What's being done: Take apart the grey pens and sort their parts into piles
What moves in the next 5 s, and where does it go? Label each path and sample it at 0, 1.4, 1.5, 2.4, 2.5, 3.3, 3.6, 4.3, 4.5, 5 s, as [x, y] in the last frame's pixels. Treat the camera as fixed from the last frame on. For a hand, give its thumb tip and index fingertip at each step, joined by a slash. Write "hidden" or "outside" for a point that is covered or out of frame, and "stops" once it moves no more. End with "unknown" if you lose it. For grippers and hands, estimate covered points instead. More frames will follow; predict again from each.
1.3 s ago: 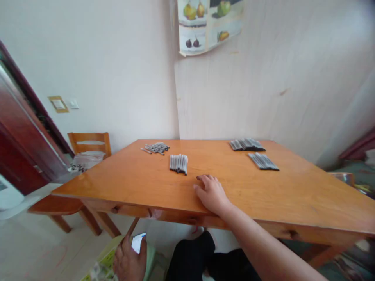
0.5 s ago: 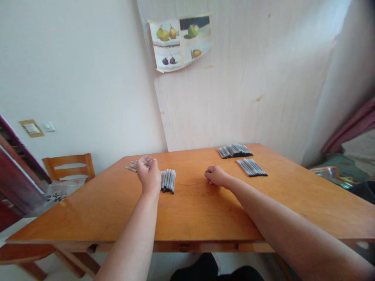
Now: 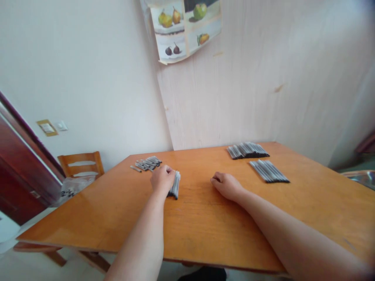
grey pen (barrel): [178, 185] [175, 178] [177, 173] [204, 177] [204, 177] [196, 175] [191, 172] [187, 176] [188, 176] [188, 172]
clear pen cap: hidden hidden hidden hidden hidden [223, 162] [221, 172] [221, 175] [221, 175] hidden
small black pen end plug: hidden hidden hidden hidden hidden hidden hidden [190, 190] [192, 189] [197, 183]
left hand: [172, 171]/[171, 173] [175, 176]/[172, 180] [177, 175]/[174, 178] [204, 180]/[206, 180] [204, 180]/[207, 180] [198, 175]/[200, 180] [194, 173]/[196, 174] [190, 175]/[190, 172] [190, 174]/[190, 172] [189, 171]/[188, 169]
right hand: [213, 180]/[214, 183] [214, 183]/[213, 185] [214, 182]/[214, 185] [212, 169]/[214, 176] [212, 169]/[214, 175] [224, 163]/[223, 164] [222, 174]/[222, 173] [221, 176]/[224, 177] [223, 174]/[224, 175] [204, 182]/[206, 189]

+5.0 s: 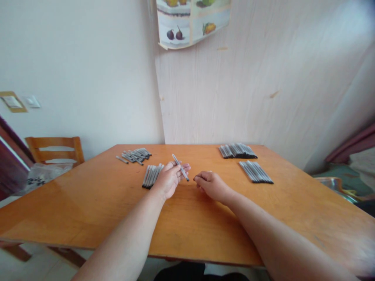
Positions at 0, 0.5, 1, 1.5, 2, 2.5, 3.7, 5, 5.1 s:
small black pen end plug: [188, 180] [194, 177] stops
left hand: [182, 167]/[180, 165] [185, 166]/[184, 163] [186, 167]/[184, 165] [186, 166]/[184, 166] [186, 166]/[184, 167] [186, 166]/[185, 168] stops

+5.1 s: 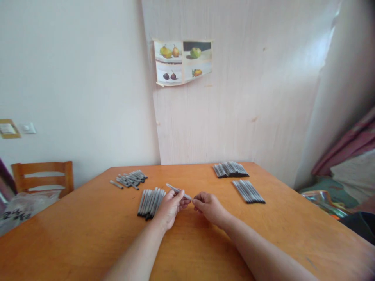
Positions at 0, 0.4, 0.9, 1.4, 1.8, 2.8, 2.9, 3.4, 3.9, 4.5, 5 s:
grey pen (barrel): [179, 192] [174, 192] [172, 191] [172, 191] [174, 192] [152, 186] [152, 185] [176, 187] [182, 192] [182, 195] [180, 191]
small black pen end plug: [193, 201] [197, 203] [210, 205] stops
thin ink refill: hidden hidden hidden hidden hidden [186, 198] [189, 196] [199, 194] stops
left hand: [185, 192]/[183, 194] [179, 190]/[179, 194] [178, 190]/[177, 194] [179, 190]/[177, 194] [180, 191]/[180, 194] [160, 182]/[159, 186] [159, 182]/[158, 187] [181, 192]/[180, 194] [186, 198]/[183, 195] [182, 201]/[182, 201] [182, 197]/[179, 195]
right hand: [194, 201]/[194, 206] [198, 203]/[198, 204] [213, 207]/[212, 205] [214, 204]/[213, 204] [210, 197]/[210, 200] [201, 208]/[202, 213] [202, 206]/[203, 210] [205, 202]/[207, 205] [204, 198]/[206, 201] [218, 189]/[219, 193] [216, 190]/[216, 194]

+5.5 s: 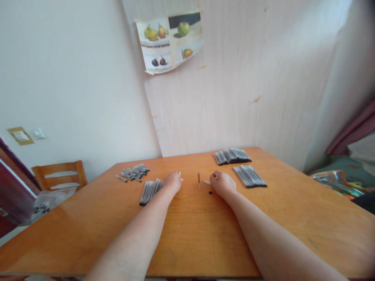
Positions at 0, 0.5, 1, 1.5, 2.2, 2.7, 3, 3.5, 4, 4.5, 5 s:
clear pen cap: [207, 183] [207, 183] [207, 183] [207, 183] [207, 189] [205, 200] stops
left hand: [182, 180]/[179, 179] [184, 176]/[182, 175] [200, 188]/[202, 184] [201, 184]/[202, 180] [206, 204]/[207, 203] [199, 214]/[200, 209] [176, 198]/[174, 192] [160, 203]/[159, 191] [154, 212]/[154, 197] [142, 222]/[139, 222] [141, 228]/[139, 229]
right hand: [213, 176]/[214, 180] [214, 175]/[214, 179] [213, 175]/[213, 179] [212, 178]/[212, 179] [210, 191]/[210, 191] [212, 199]/[209, 201] [210, 187]/[210, 189] [211, 182]/[212, 184] [207, 177]/[208, 180] [218, 217]/[219, 217] [218, 224]/[217, 225]

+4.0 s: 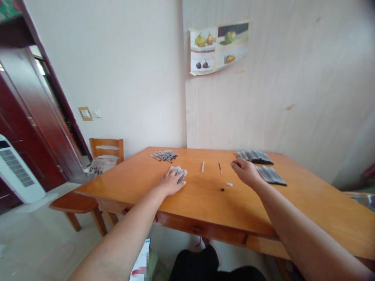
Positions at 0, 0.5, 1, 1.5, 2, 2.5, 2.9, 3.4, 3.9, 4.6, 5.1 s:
grey pen: hidden [182, 179] [183, 182] [202, 178] [215, 164] [223, 162] [217, 167] [218, 167] [219, 167] [217, 168] [209, 166]
clear pen cap: hidden hidden [189, 175] [212, 171] [226, 161] [236, 160] [225, 163] [225, 164] [226, 164] [226, 165] [231, 169]
left hand: [185, 183]/[184, 174] [178, 187]/[175, 187] [178, 190]/[176, 191] [193, 186]/[191, 187] [204, 169]/[203, 169] [213, 165]/[212, 165] [217, 169]/[215, 164] [217, 170]/[219, 169] [220, 169]/[222, 172] [220, 170]/[221, 173] [211, 164]/[213, 167]
right hand: [233, 164]/[233, 168] [242, 192]/[241, 194] [241, 197]/[238, 200] [238, 198]/[235, 199] [239, 180]/[237, 181] [237, 155]/[236, 159] [224, 159]/[224, 163] [224, 159]/[225, 166] [226, 160]/[227, 166] [225, 160]/[227, 166] [231, 165]/[232, 168]

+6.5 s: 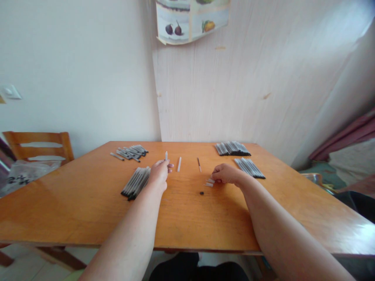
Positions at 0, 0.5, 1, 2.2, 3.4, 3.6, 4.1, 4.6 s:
grey pen: [166, 162] [178, 162] [182, 160] stops
left hand: [170, 161]/[170, 162] [178, 159]/[177, 159] [186, 162]/[186, 161] [185, 160]/[185, 161] [186, 160]/[185, 163] [186, 160]/[185, 164] [186, 160]/[185, 164] [189, 163]/[187, 165]
right hand: [214, 179]/[216, 181] [197, 172]/[197, 177] [194, 172]/[195, 177] [197, 165]/[194, 174] [193, 171]/[196, 175] stops

